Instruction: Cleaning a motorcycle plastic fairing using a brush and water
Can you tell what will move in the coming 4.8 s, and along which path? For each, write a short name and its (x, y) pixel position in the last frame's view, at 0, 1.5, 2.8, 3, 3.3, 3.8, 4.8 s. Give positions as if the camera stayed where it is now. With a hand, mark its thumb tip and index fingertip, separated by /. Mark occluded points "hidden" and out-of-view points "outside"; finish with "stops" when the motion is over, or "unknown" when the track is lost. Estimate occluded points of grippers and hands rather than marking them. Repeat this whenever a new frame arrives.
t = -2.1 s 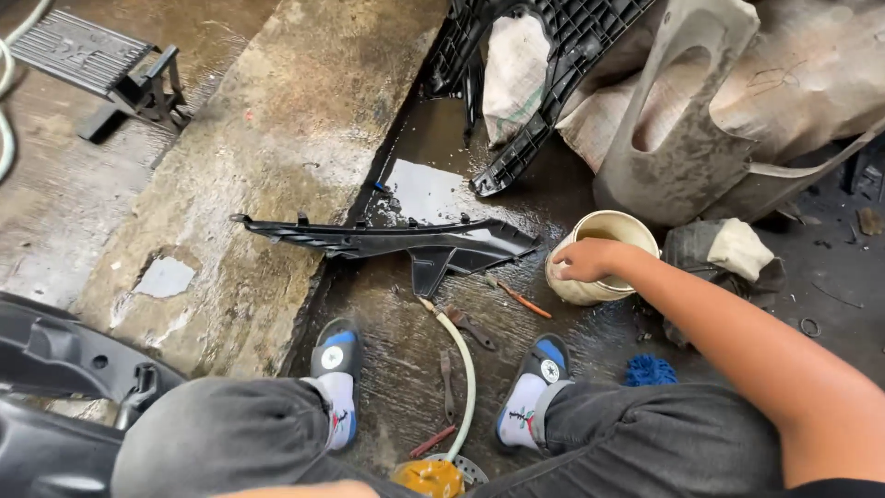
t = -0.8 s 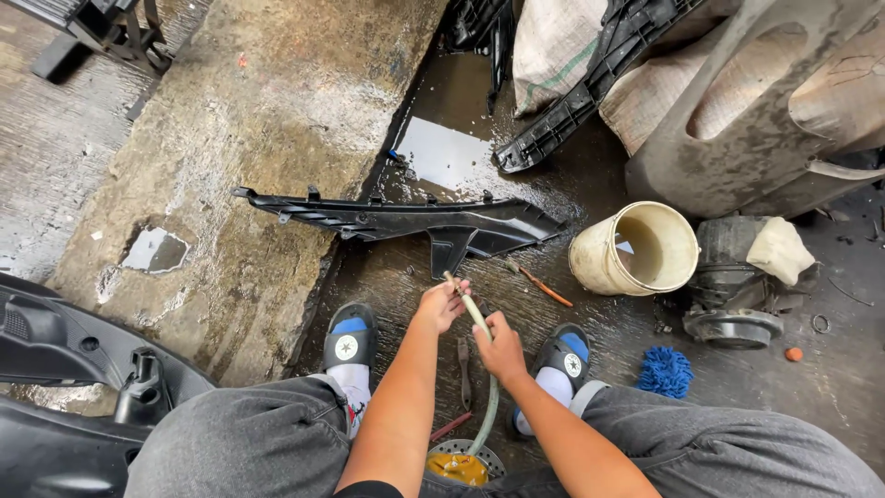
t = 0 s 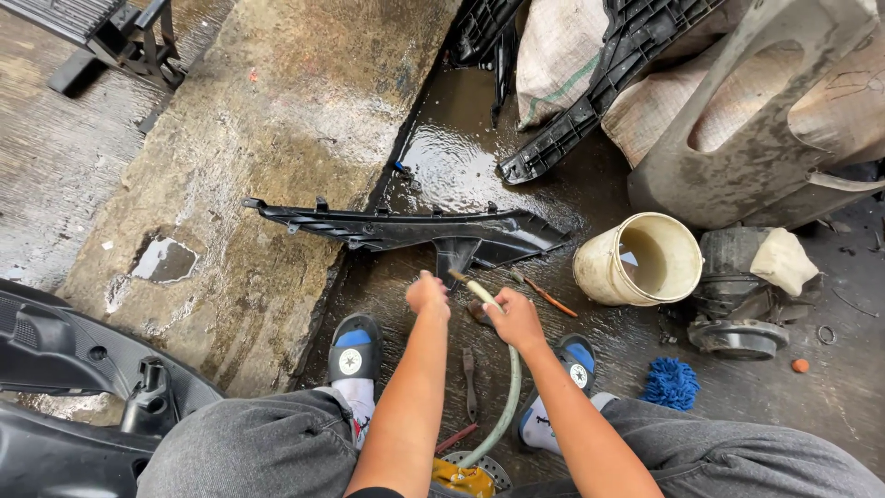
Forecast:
pale green hose with brass nozzle: (514, 362) (403, 309) (490, 353) (505, 361) (511, 371) (503, 401) (486, 378)
dark-handled paintbrush: (478, 315) (478, 315) (478, 315) (478, 315) (478, 315) (484, 320) (495, 330)
left hand: (422, 269)/(435, 279) (374, 248)/(364, 242) (384, 249)/(376, 254) (381, 252)/(375, 253) (375, 250)/(375, 255) (465, 293)/(454, 302) (434, 316)/(432, 318)
right hand: (487, 310)/(493, 307) (345, 260)/(349, 255) (464, 289)/(466, 290) (492, 289)/(497, 291) (520, 294)/(525, 298) (481, 340)/(487, 340) (507, 348)/(517, 339)

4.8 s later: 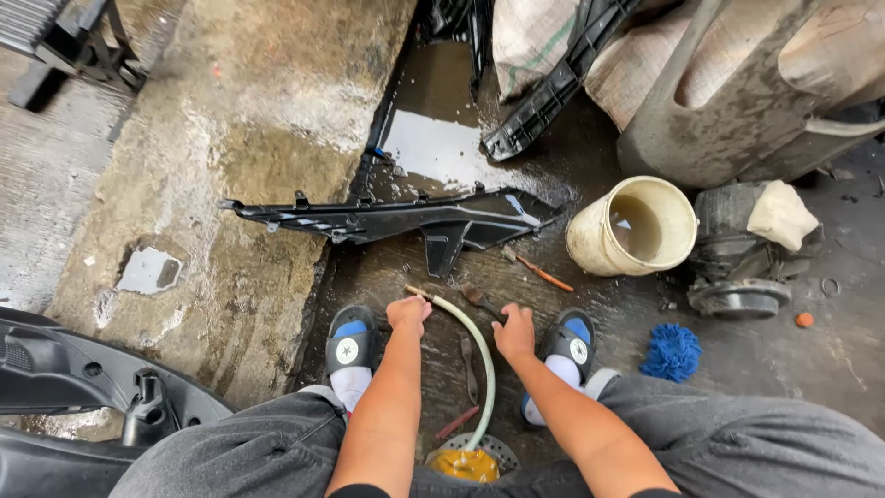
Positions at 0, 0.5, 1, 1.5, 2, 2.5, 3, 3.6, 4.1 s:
dark-handled paintbrush: (485, 306) (492, 263) (500, 203) (467, 249) (443, 260) (442, 252) (478, 233) (458, 255) (401, 293)
left hand: (419, 297)/(418, 300) (411, 181)/(415, 182) (386, 251)/(393, 223) (386, 250)/(406, 228) (382, 245)/(404, 224) (381, 246)/(403, 227) (388, 249)/(405, 225) (427, 237)/(424, 231) (383, 254)/(385, 257)
right hand: (494, 324)/(504, 313) (480, 276)/(483, 267) (507, 205)/(506, 196) (468, 256)/(463, 244) (449, 265)/(440, 257) (443, 255)/(433, 248) (488, 234)/(483, 224) (465, 262)/(460, 247) (457, 313)/(458, 300)

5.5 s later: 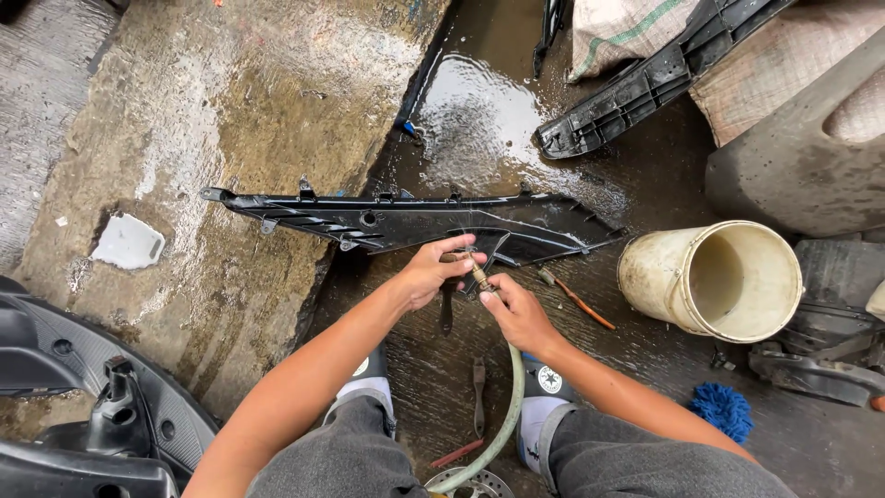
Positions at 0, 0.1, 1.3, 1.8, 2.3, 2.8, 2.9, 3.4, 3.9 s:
dark-handled paintbrush: (448, 285) (448, 283) (456, 243) (459, 239) (459, 238) (459, 242) (458, 245) (456, 265) (453, 278)
left hand: (475, 265)/(474, 238) (475, 263)/(469, 235) (469, 216)/(464, 238) (473, 222)/(478, 225) (457, 200)/(489, 218) (437, 184)/(471, 226) (443, 191)/(482, 220) (463, 220)/(475, 225) (490, 247)/(483, 251)
right hand: (486, 298)/(484, 292) (486, 298)/(484, 291) (494, 280)/(485, 272) (494, 279)/(486, 271) (493, 277)/(487, 272) (490, 280)/(484, 273) (492, 278)/(486, 272) stops

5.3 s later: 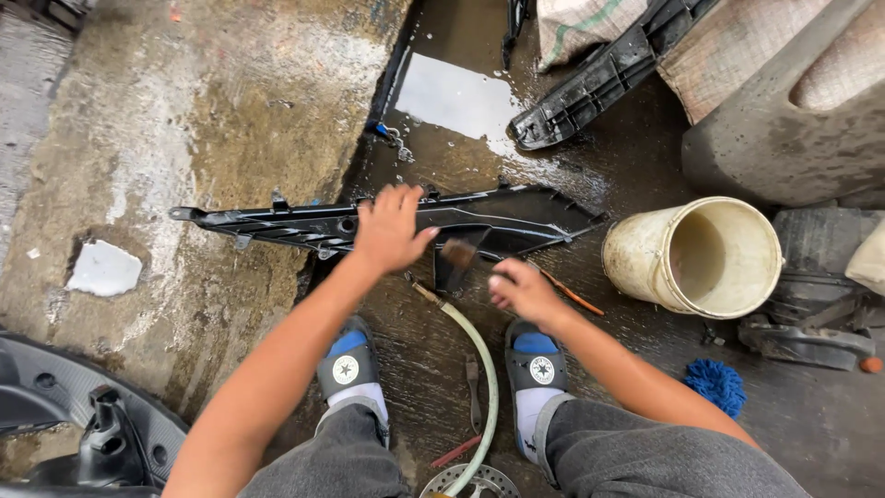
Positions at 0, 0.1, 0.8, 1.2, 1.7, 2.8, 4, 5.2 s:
long black plastic fairing: (420, 221) (413, 217) (418, 202) (425, 182) (434, 199) (430, 202) (415, 209) (414, 226)
dark-handled paintbrush: (478, 264) (518, 237) (542, 236) (544, 238) (528, 247) (481, 249) (462, 241) (481, 248)
left hand: (429, 231)/(424, 195) (402, 257)/(401, 196) (401, 240)/(403, 192) (406, 209)/(412, 193) (411, 245)/(425, 206) (413, 245)/(422, 215) (410, 251)/(407, 218) (429, 253)/(426, 241)
right hand: (495, 277)/(494, 267) (525, 259)/(527, 253) (555, 253)/(553, 253) (556, 253)/(556, 247) (543, 257)/(538, 244) (488, 258)/(482, 248) (469, 254)/(461, 243) (480, 263)/(476, 252)

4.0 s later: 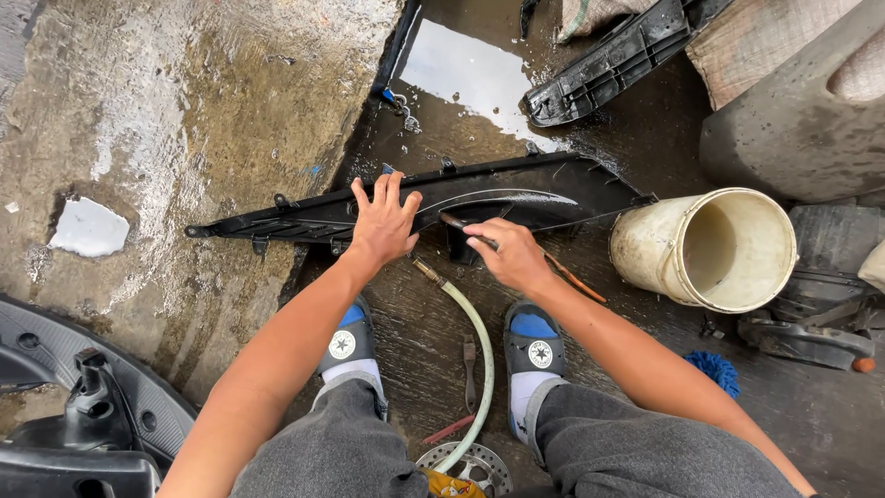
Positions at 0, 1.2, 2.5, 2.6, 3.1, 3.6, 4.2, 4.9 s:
long black plastic fairing: (426, 199) (423, 213) stops
dark-handled paintbrush: (467, 228) (485, 236) (493, 251) (490, 260) (483, 269) (486, 265) (488, 277) (491, 266)
left hand: (411, 235)/(409, 200) (431, 238)/(427, 225) stops
right hand: (474, 242)/(466, 231) (483, 251)/(480, 239) (491, 255)/(490, 249) (485, 263)/(486, 258) (477, 277)/(482, 276) (478, 275)/(480, 273) (482, 278)/(474, 272) (490, 270)/(479, 266)

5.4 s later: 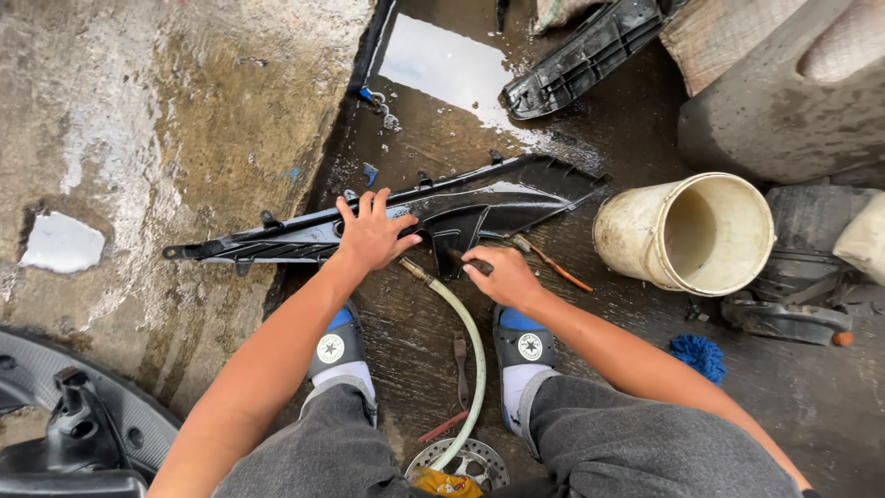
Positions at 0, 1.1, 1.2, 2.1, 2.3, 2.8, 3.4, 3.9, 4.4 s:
dark-handled paintbrush: (474, 263) (535, 230) (516, 228) (512, 236) (516, 225) (538, 225) (556, 225) (541, 233) (508, 228)
right hand: (471, 269)/(463, 261) (537, 237)/(530, 230) (520, 235)/(513, 227) (511, 245)/(503, 238) (512, 230)/(507, 222) (532, 231)/(531, 222) (553, 234)/(552, 221) (536, 241)/(534, 230) (503, 238)/(500, 224)

